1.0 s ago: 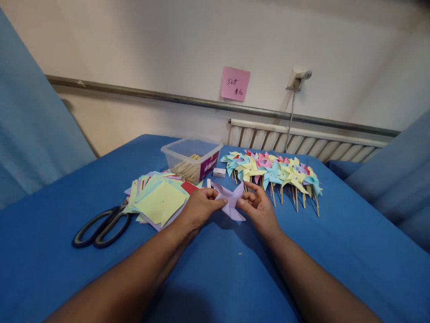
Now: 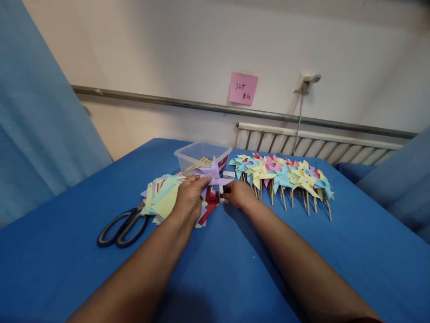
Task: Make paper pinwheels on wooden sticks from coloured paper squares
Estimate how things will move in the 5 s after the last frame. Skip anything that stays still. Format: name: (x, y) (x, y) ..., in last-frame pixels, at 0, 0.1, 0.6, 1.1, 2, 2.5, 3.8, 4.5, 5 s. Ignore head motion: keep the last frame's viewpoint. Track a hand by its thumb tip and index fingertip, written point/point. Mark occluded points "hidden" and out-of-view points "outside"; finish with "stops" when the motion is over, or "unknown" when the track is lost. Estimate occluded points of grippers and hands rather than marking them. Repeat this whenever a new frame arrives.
purple paper pinwheel: (214, 176) (215, 176) (215, 176) (217, 176) (218, 179) (223, 182) (230, 186) (233, 189) (234, 191)
left hand: (212, 177)/(207, 179) (213, 178)/(208, 180) (214, 177)/(209, 179) (215, 178)/(210, 179) (218, 179)/(212, 181) (224, 183)/(217, 185) (230, 186)/(225, 189) (232, 189)/(227, 193) (233, 191)/(227, 196)
right hand: (224, 195)/(224, 194) (226, 194)/(224, 193) (229, 193)/(225, 192) (227, 193)/(223, 190) (229, 209)/(234, 214) (244, 210)/(244, 213) (252, 208)/(249, 208) (250, 207)/(250, 211) (253, 211)/(250, 212)

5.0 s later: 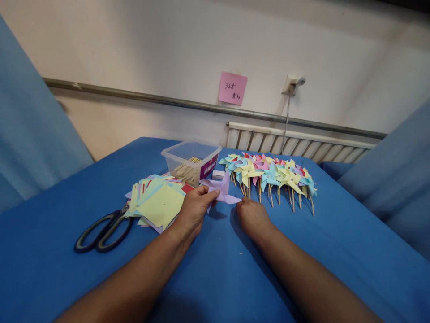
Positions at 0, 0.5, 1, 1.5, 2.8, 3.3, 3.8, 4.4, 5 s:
purple paper pinwheel: (222, 191) (223, 194) (229, 198) (229, 198) (229, 198) (230, 198) (229, 198) (232, 196) (233, 198)
small metal pin: hidden (241, 193) (231, 202) (232, 201) (232, 201) (232, 201) (232, 201) hidden hidden
left hand: (221, 191)/(215, 196) (224, 194)/(216, 200) (233, 201)/(223, 207) (232, 201)/(223, 208) (233, 201)/(225, 205) (233, 201)/(225, 205) (233, 201)/(224, 207) (230, 204)/(231, 201) (231, 203)/(232, 199)
right hand: (241, 210)/(239, 211) (244, 196)/(241, 195) (236, 203)/(233, 205) (238, 203)/(234, 204) (237, 204)/(234, 205) (238, 205)/(234, 205) (238, 204)/(234, 205) (237, 204)/(235, 208) (233, 203)/(235, 195)

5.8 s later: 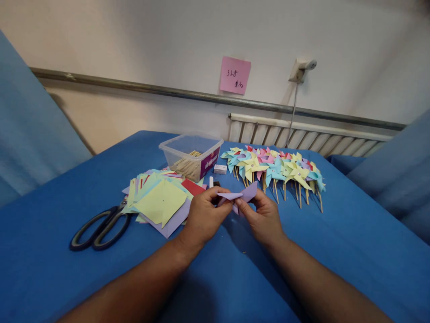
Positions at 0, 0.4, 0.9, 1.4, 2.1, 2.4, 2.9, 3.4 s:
purple paper pinwheel: (237, 196) (237, 196) (238, 196) (238, 196) (236, 197) (238, 194) (234, 186) (221, 188)
left hand: (234, 202)/(234, 197) (234, 202)/(234, 196) (233, 203)/(233, 201) (235, 204)/(235, 199) (237, 199)/(231, 201) (233, 200)/(228, 192) (241, 207)/(238, 190) (225, 190)/(225, 192)
right hand: (238, 201)/(237, 198) (238, 202)/(237, 197) (238, 203)/(238, 199) (238, 201)/(239, 197) (235, 199)/(235, 195) (239, 197)/(239, 196) (237, 201)/(234, 196) (231, 210)/(221, 197)

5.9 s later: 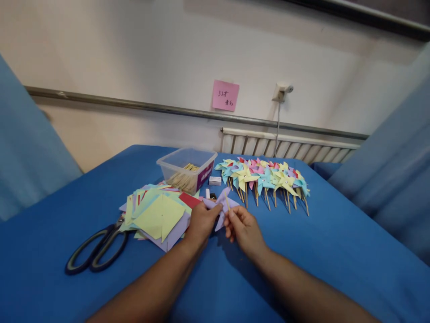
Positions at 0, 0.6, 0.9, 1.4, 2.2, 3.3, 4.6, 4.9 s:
right hand: (229, 209)/(228, 219) (226, 217)/(225, 223) (228, 214)/(228, 224) (233, 217)/(231, 220) (231, 216)/(233, 221) (230, 219)/(233, 221) stops

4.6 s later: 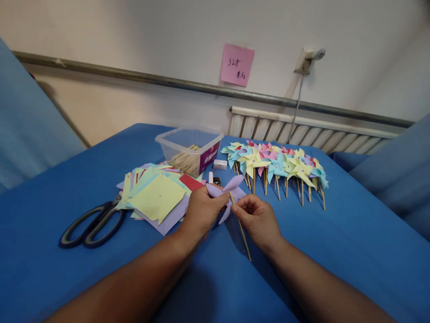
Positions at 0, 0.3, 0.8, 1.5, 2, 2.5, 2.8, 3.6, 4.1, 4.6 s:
purple paper pinwheel: (227, 195) (228, 192) (230, 189) (231, 189) (237, 194) (241, 197) (239, 199) stops
wooden stick: (241, 227) (239, 226) (238, 224) (218, 224) (221, 220) (220, 230) (219, 226) (221, 235) (221, 233) (225, 237)
left hand: (232, 194)/(227, 194) (233, 195)/(227, 192) (238, 198)/(231, 192) (236, 195)/(229, 189) (241, 198)/(233, 192) (246, 200)/(239, 197) (242, 201)/(235, 199) stops
right hand: (232, 206)/(238, 210) (231, 204)/(239, 211) (232, 203)/(238, 209) (230, 210)/(226, 211) (245, 194)/(250, 184) (244, 196)/(246, 190) (241, 198)/(244, 192) stops

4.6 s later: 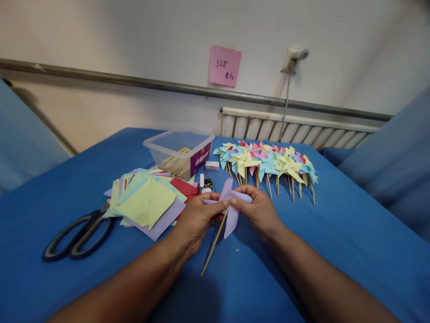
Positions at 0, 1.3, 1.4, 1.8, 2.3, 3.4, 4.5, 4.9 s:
purple paper pinwheel: (228, 202) (228, 202) (229, 201) (239, 192) (240, 199) (238, 204) (239, 190) (233, 196)
wooden stick: (216, 240) (215, 241) (216, 241) (221, 227) (220, 240) (220, 244) (219, 217) (219, 235)
left hand: (232, 202)/(226, 201) (231, 200)/(225, 199) (231, 201)/(226, 200) (229, 199)/(232, 206) (231, 202)/(238, 223) (235, 208)/(237, 207) (232, 196)/(229, 195) (227, 193)/(227, 195)
right hand: (230, 200)/(234, 196) (230, 201)/(232, 193) (231, 200)/(233, 193) (242, 190)/(243, 183) (240, 197)/(242, 187) (236, 200)/(239, 180) (238, 194)/(238, 190) (236, 198)/(232, 192)

